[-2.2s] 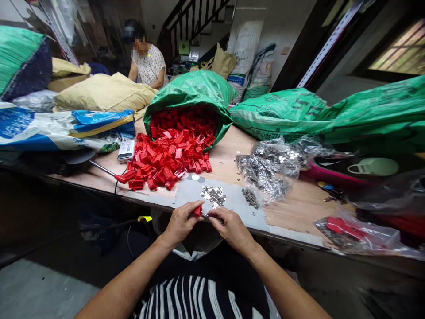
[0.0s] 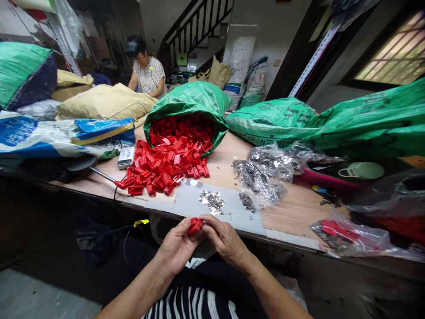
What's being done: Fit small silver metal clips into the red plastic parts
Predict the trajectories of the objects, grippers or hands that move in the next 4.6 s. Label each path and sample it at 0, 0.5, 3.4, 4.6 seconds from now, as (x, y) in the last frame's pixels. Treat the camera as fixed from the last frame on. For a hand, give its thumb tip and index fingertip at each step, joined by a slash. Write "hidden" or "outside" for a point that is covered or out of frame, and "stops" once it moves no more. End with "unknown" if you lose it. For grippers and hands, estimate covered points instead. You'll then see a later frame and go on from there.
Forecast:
red plastic housing: hidden hidden (199, 217) (194, 230)
left hand: (192, 217)/(195, 218) (190, 218)/(196, 218) (190, 271)/(195, 261) (196, 231)/(194, 213)
right hand: (204, 228)/(197, 220) (204, 228)/(196, 219) (205, 235)/(196, 225) (220, 209)/(221, 210)

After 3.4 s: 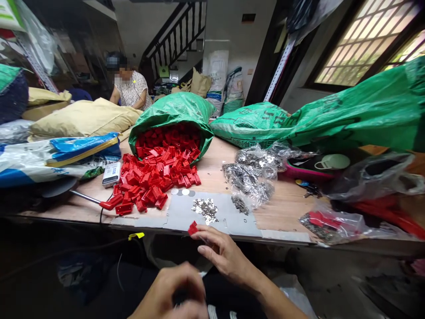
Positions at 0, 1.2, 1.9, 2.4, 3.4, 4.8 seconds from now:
red plastic housing: (193, 229) (190, 243) (191, 230) (194, 243) (195, 236) (194, 246)
left hand: (189, 290)/(193, 277) (191, 244)/(188, 224) (193, 234)/(189, 213) (192, 231)/(201, 236) (193, 232)/(195, 217) (197, 247)/(192, 235)
right hand: (200, 247)/(191, 238) (214, 215)/(215, 217) (210, 225)/(209, 227) (203, 244)/(201, 246) (204, 242)/(203, 245) (246, 210)/(245, 211)

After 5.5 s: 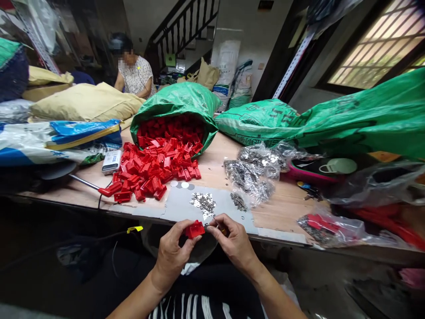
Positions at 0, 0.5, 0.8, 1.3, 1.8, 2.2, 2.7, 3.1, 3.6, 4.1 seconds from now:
red plastic housing: (195, 230) (196, 234) (190, 226) (185, 216) (185, 215) (185, 215) (185, 216) stops
small yellow-handled screwdriver: (220, 227) (210, 224) (204, 223) (196, 220) (195, 220) hidden hidden hidden hidden hidden
left hand: (195, 236)/(195, 223) (195, 239)/(198, 226) (191, 231)/(193, 219) (186, 221)/(193, 209) (186, 221)/(194, 208) (186, 220)/(193, 209) (186, 222)/(192, 212) stops
right hand: (210, 227)/(211, 228) (206, 232)/(200, 234) (214, 224)/(205, 217) (199, 222)/(194, 221) (199, 221)/(195, 222) (197, 221)/(193, 222) (199, 223)/(196, 224) stops

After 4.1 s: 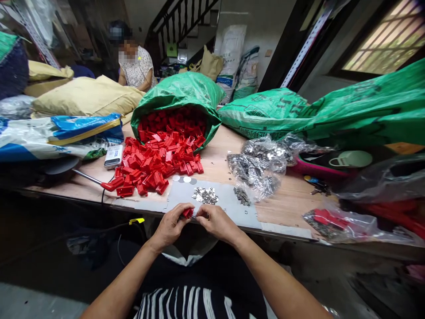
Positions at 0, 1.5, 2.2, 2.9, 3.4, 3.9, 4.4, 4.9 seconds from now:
red plastic housing: (188, 213) (189, 222) (192, 227) hidden hidden hidden hidden hidden
red plastic housing: hidden hidden hidden (160, 178) (164, 199) (189, 231) (190, 229) (191, 225)
left hand: (188, 218)/(195, 208) (185, 215)/(190, 214) (187, 222)/(186, 226) (183, 231)/(180, 220) (167, 217)/(170, 210) (187, 230)/(184, 221) (190, 233)/(186, 222) (192, 231)/(189, 219)
right hand: (200, 218)/(198, 219) (198, 226)/(190, 214) (193, 233)/(192, 224) (160, 202)/(155, 186) (172, 222)/(163, 209) (222, 212)/(219, 210) (221, 209)/(219, 209) (217, 210)/(216, 210)

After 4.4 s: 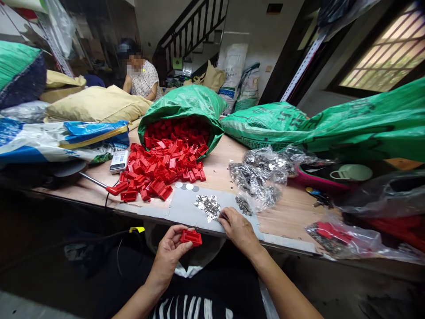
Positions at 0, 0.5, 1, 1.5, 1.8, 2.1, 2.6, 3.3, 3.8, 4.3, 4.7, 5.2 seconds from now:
red plastic housing: (191, 237) (193, 233) (198, 233) (198, 237) (197, 236) (198, 234) (200, 240) (195, 237) (194, 235) (195, 232) stops
small yellow-handled screwdriver: hidden (226, 219) (213, 226) (215, 228) (215, 229) (217, 232) (226, 234) (260, 217) (261, 228) (227, 234) (213, 234) (221, 229)
left hand: (192, 241)/(188, 230) (194, 239)/(191, 226) (198, 242)/(198, 226) (195, 244)/(200, 228) (195, 243)/(200, 227) (199, 241)/(199, 228) (200, 247)/(199, 233) (194, 237)/(193, 224) (196, 237)/(189, 221) (200, 238)/(196, 224) stops
right hand: (222, 218)/(221, 218) (219, 219)/(218, 219) (204, 223)/(203, 222) (205, 227)/(206, 229) (204, 226)/(207, 228) (207, 228)/(209, 231) (216, 231)/(216, 232) (257, 217)/(256, 219) (254, 228)/(252, 227) (218, 232)/(218, 233) (209, 235)/(204, 236) (212, 229)/(211, 229)

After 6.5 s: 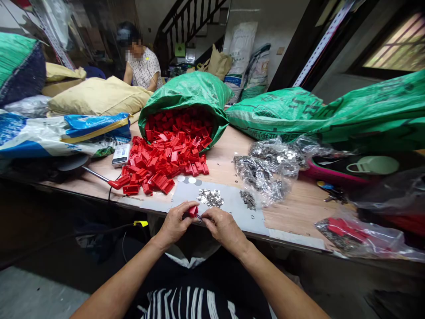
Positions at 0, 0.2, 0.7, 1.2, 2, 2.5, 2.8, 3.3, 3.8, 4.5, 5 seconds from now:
red plastic housing: (193, 211) (192, 212) (192, 211) (192, 212) (194, 210) (188, 220) (189, 224) (195, 228) (195, 229) (187, 233) hidden
small yellow-handled screwdriver: (203, 217) (202, 217) (202, 217) (201, 219) (203, 221) (205, 223) (202, 226) hidden hidden hidden hidden
left hand: (195, 217)/(200, 204) (196, 218)/(200, 205) (196, 217)/(200, 205) (194, 217)/(199, 205) (197, 218)/(201, 204) (195, 225)/(192, 214) (187, 217)/(187, 222) (189, 218)/(194, 219) (190, 221)/(192, 222) (182, 228)/(181, 234) (182, 231)/(180, 221)
right hand: (206, 219)/(201, 219) (206, 219)/(201, 219) (206, 218)/(202, 219) (203, 218)/(200, 219) (202, 218)/(194, 216) (209, 222)/(202, 215) (203, 229)/(195, 214) (204, 229)/(195, 221) (196, 236)/(197, 227) (188, 242)/(188, 233) (206, 174)/(210, 166)

